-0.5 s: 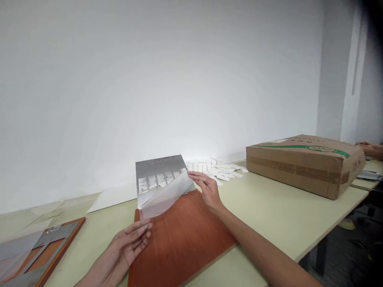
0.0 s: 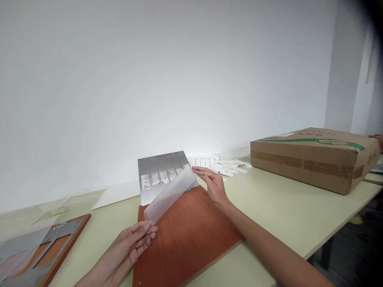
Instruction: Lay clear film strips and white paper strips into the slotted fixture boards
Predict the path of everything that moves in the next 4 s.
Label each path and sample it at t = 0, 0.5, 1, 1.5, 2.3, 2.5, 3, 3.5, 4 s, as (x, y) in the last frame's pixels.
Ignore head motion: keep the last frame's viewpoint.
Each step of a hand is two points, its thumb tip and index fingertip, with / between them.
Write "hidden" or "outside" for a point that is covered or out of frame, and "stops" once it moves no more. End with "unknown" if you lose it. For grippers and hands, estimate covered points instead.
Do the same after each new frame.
translucent plastic film sheet: (171, 194) (176, 201) (174, 206) (174, 209) (169, 191) (163, 196) stops
right hand: (201, 175)/(192, 173) (159, 229)/(159, 220) (165, 230)/(160, 230) (168, 230)/(166, 236) (164, 227)/(163, 225) (164, 231)/(162, 232) (164, 232)/(164, 241) (163, 231)/(160, 237) (165, 225)/(163, 236)

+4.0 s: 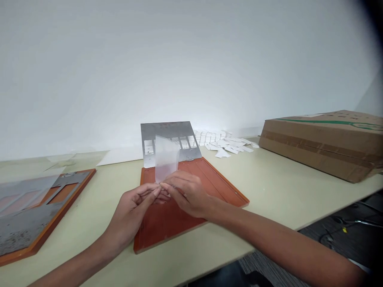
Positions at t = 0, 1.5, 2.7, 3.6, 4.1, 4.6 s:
translucent plastic film sheet: (166, 159) (174, 159) (167, 174) (169, 172) (167, 176) (168, 176)
left hand: (163, 188)/(168, 189) (162, 189)/(166, 189) (160, 189)/(159, 198) (162, 192)/(160, 196) (156, 191)/(149, 194) (159, 186)/(156, 198)
right hand: (167, 185)/(164, 194) (167, 189)/(162, 193) (167, 191)/(167, 188) (167, 193)/(166, 190) (180, 174)/(180, 180) (179, 181)/(176, 186)

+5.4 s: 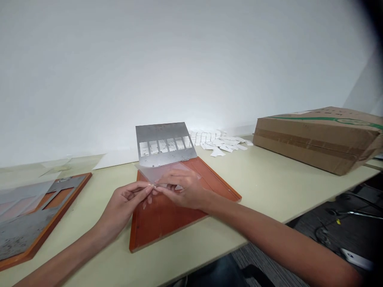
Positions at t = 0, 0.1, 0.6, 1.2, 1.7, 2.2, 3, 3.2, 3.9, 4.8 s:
translucent plastic film sheet: (165, 173) (165, 173) (161, 174) (162, 174) (161, 174) (162, 175) (161, 176) (162, 175) (161, 178) (159, 182)
left hand: (153, 186)/(156, 190) (153, 188)/(156, 190) (153, 191)/(156, 189) (153, 193)/(156, 188) (152, 194)/(156, 190) (154, 195)/(157, 192) (153, 197)/(156, 193) (152, 195)/(155, 194) (153, 192)/(153, 197) (152, 189)/(152, 194)
right hand: (156, 189)/(156, 187) (158, 188)/(156, 188) (161, 193)/(157, 193) (163, 192)/(163, 198) (161, 193)/(162, 198) (164, 193)/(165, 200) (166, 188)/(166, 195) (162, 194)/(161, 198) (159, 196)/(158, 200) (157, 194)/(173, 192)

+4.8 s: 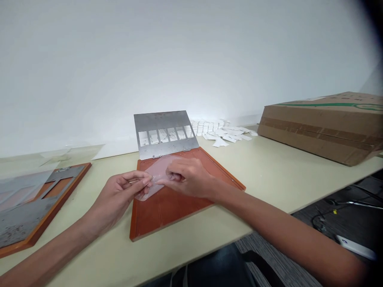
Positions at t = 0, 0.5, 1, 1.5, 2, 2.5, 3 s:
left hand: (151, 179)/(152, 184) (155, 183)/(154, 184) (156, 185)/(157, 185) (155, 185)/(156, 187) (150, 176)/(152, 180) (143, 170)/(144, 173) (139, 167)/(140, 169)
right hand: (156, 184)/(174, 182) (150, 188)/(168, 194) (161, 187)/(171, 196) (153, 188)/(165, 197) (162, 173)/(176, 187) (165, 166)/(176, 182) (164, 164)/(173, 172)

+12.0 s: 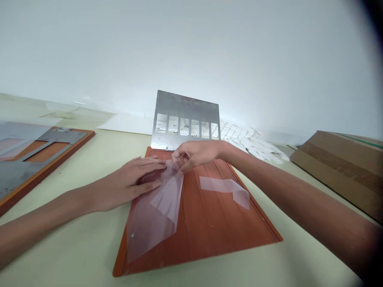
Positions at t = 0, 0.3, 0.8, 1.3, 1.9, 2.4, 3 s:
translucent plastic film sheet: (154, 211) (154, 211) (155, 212) (156, 221) stops
left hand: (158, 182)/(167, 164) (158, 184)/(168, 167) (158, 185)/(173, 175) (161, 186)/(179, 178) (163, 189)/(180, 182) stops
right hand: (180, 178)/(182, 173) (180, 180)/(181, 179) (184, 185)/(182, 181) (182, 188)/(179, 186) (184, 190)/(183, 188) (186, 186)/(184, 190) (188, 187)/(185, 191)

